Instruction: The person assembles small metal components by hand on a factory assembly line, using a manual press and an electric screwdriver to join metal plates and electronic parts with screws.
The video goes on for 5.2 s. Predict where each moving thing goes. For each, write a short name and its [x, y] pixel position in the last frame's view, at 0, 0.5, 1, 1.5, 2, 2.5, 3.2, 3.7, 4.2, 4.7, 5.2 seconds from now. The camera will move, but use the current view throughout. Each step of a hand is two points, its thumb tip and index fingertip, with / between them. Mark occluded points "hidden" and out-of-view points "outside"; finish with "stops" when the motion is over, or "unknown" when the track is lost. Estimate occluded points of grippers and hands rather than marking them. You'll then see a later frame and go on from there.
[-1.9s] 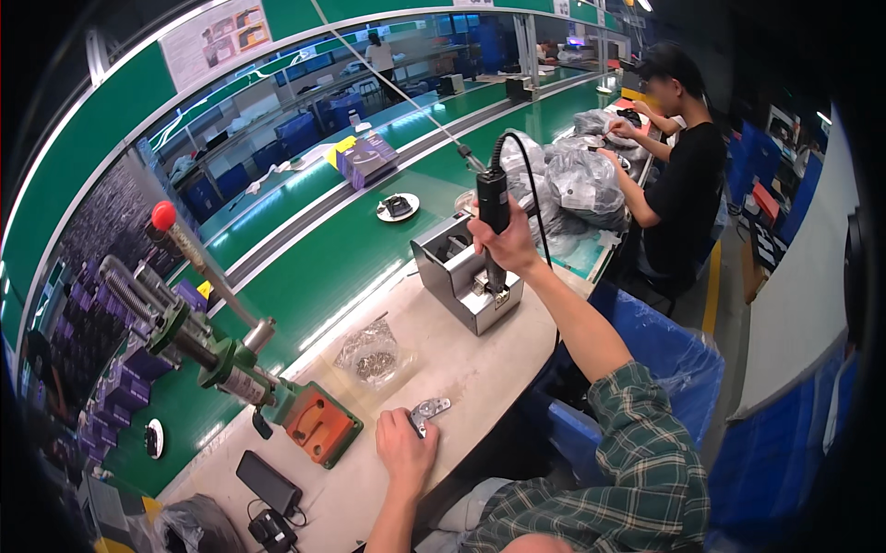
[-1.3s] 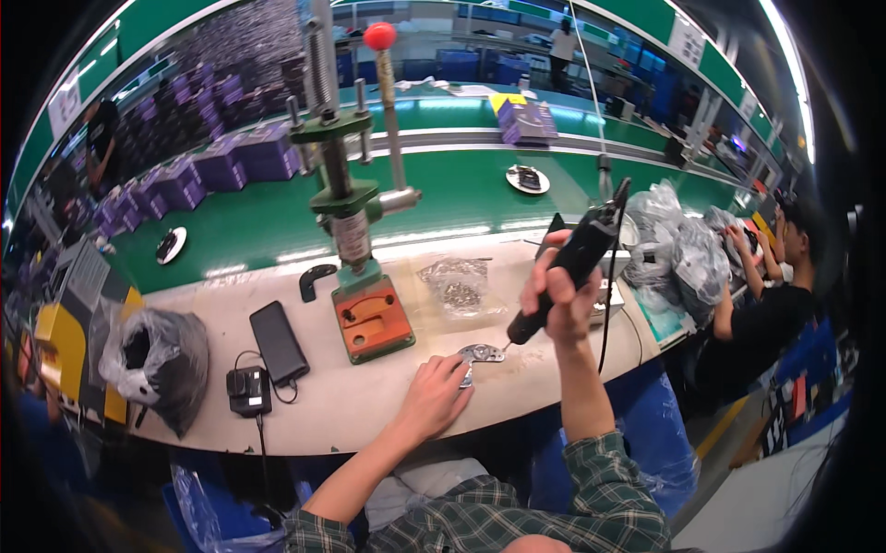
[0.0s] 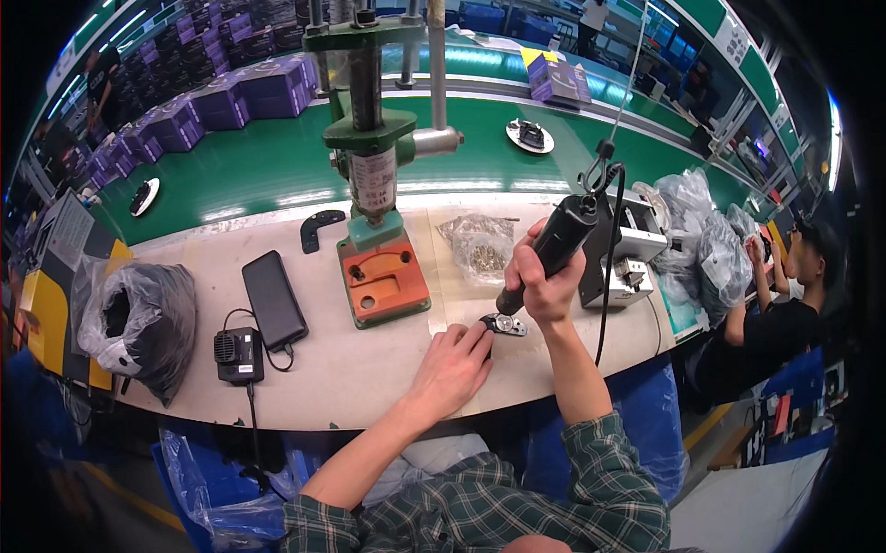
black electric screwdriver: [550, 256] [543, 265] [557, 271] [638, 264] [637, 252] [624, 267] stops
curved black part with metal plate: [501, 325] [501, 328] [506, 329] [499, 315] [504, 304] [500, 341] hidden hidden hidden hidden hidden
curved black plastic part: hidden hidden hidden hidden hidden hidden hidden [292, 367] [352, 258] hidden hidden
left hand: [488, 365]/[491, 335] [487, 367]/[492, 338] [487, 364]/[491, 333] [486, 359]/[484, 329] [213, 475]/[216, 474] [328, 425]/[324, 420] [241, 471]/[230, 471] [284, 367]/[274, 323] [371, 268]/[367, 247] [397, 293]/[390, 252] [407, 313]/[401, 247]
right hand: [519, 249]/[532, 231] [510, 260]/[523, 240] [517, 281]/[531, 253] [632, 231]/[632, 230] [633, 249]/[655, 233] [473, 419]/[473, 347] [596, 428]/[611, 413] [457, 373]/[449, 369] [472, 338]/[463, 333] [460, 333]/[452, 329] [462, 329]/[454, 326]

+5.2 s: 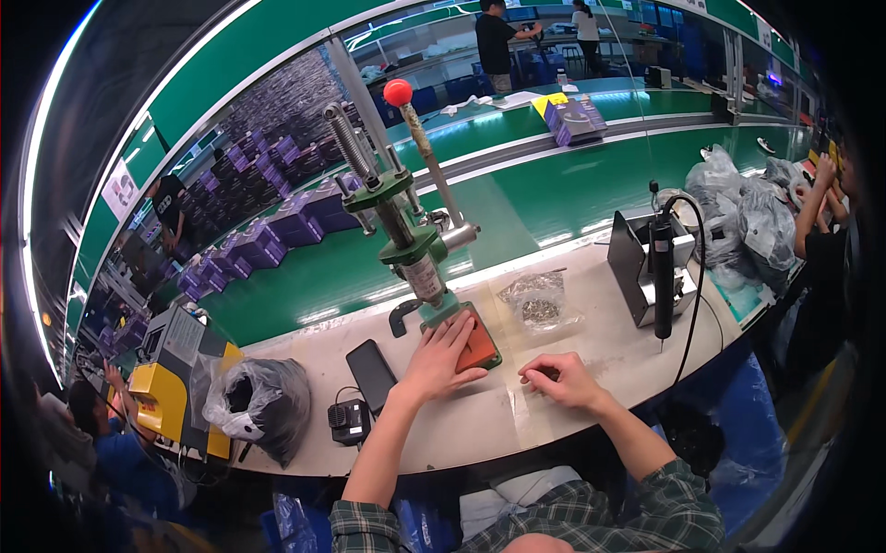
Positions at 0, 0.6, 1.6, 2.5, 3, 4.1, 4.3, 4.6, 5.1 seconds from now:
thin curved dark plate: hidden hidden hidden hidden hidden [442, 350] [443, 350] [443, 350] [455, 335]
left hand: [483, 370]/[468, 318] [475, 375]/[457, 318] [459, 391]/[439, 350] [248, 396]/[240, 390] [240, 394]/[231, 386] [441, 332]/[438, 334] [443, 328]/[438, 329] [441, 327]/[437, 324] [456, 348]/[455, 338]
right hand: [529, 373]/[523, 373] [529, 376]/[522, 374] [543, 343]/[540, 338] [538, 315]/[542, 313] [535, 310]/[539, 309] [539, 291]/[531, 287] stops

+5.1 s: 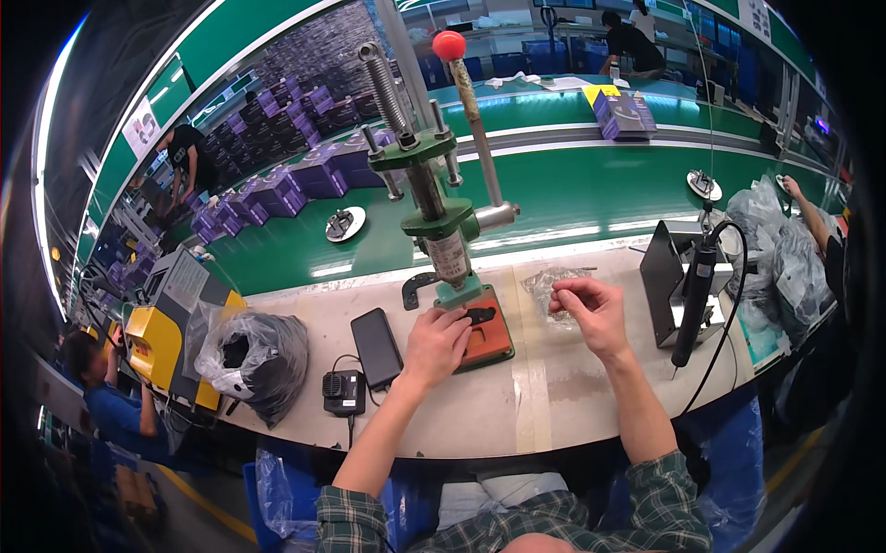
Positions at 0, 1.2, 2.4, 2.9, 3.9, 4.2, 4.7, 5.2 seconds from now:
curved black plastic part: [476, 317] [472, 319] [457, 325] [464, 319] stops
press lever with red knob: [475, 123] [475, 123] [475, 123] [475, 123] [482, 124] [490, 129] [480, 143] [485, 145]
left hand: [470, 332]/[471, 321] [459, 320]/[452, 307] [474, 327]/[469, 308] stops
right hand: [563, 292]/[555, 284] [499, 297]/[497, 292] [479, 316]/[480, 308] [598, 303]/[586, 295] [454, 23]/[447, 53] [438, 28]/[435, 44] [460, 11]/[452, 32] [463, 10]/[455, 32]

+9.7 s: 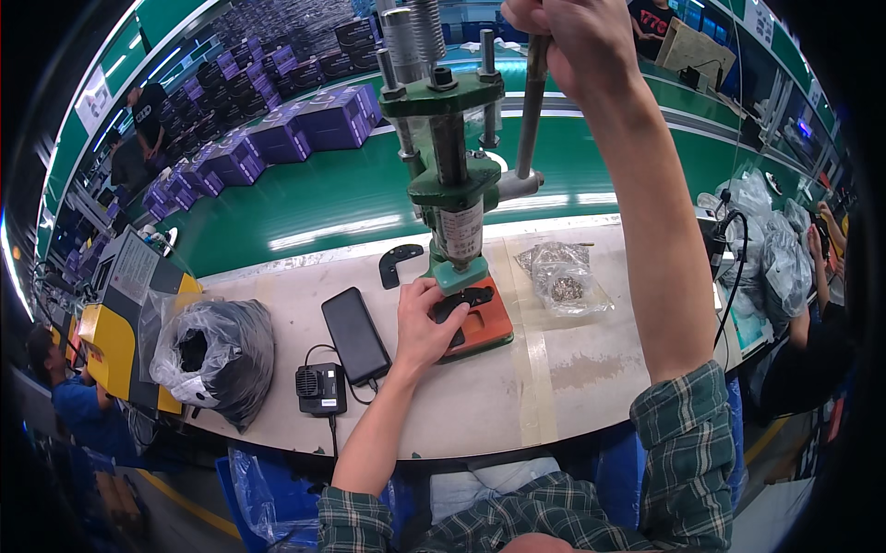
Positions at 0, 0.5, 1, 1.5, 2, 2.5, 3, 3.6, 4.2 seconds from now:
black electric screwdriver: [714, 246] [714, 246] [714, 246] [714, 246] [714, 246] [679, 255] [760, 298] [764, 249] [750, 280]
curved black plastic part: [461, 299] [463, 297] [460, 300] [459, 302] [437, 296] [555, 356] stops
thin curved dark plate: [457, 300] [459, 298] [456, 302] [456, 304] [437, 296] [555, 356] stops
press lever with red knob: [533, 91] [566, 99] [549, 272] [571, 273] [467, 72] [491, 68] stops
left hand: [466, 308]/[456, 290] [468, 307]/[458, 289] [473, 315]/[456, 279] [472, 323]/[444, 294] [436, 308]/[413, 299] [558, 384]/[539, 346] [549, 387]/[538, 350] stops
right hand: outside outside [535, 370]/[552, 373] [593, 362]/[599, 373] [461, 43]/outside [649, 250]/[683, 236] [762, 269]/[752, 261] [752, 219]/[753, 222] [744, 250]/[737, 252]

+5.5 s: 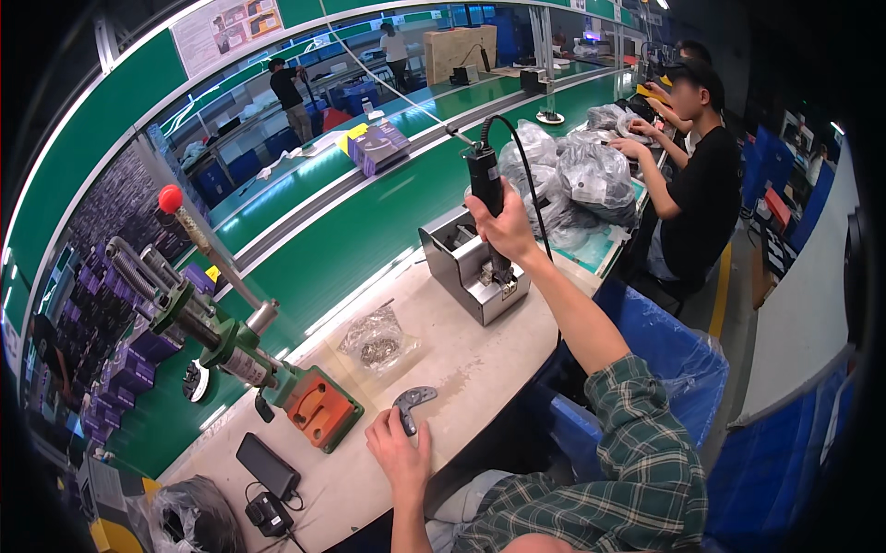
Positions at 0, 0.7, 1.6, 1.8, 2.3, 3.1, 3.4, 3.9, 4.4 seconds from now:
black electric screwdriver: [490, 212] [494, 206] [501, 218] [502, 218] [515, 214] [386, 321] [387, 319] [384, 329] [394, 341]
right hand: [465, 201]/[477, 196] [467, 194]/[482, 189] [477, 202]/[486, 202] [476, 207]/[489, 203] [504, 189]/[500, 191] [359, 327]/[366, 310] [358, 320]/[367, 306] [356, 343]/[363, 324] [368, 371]/[372, 349]

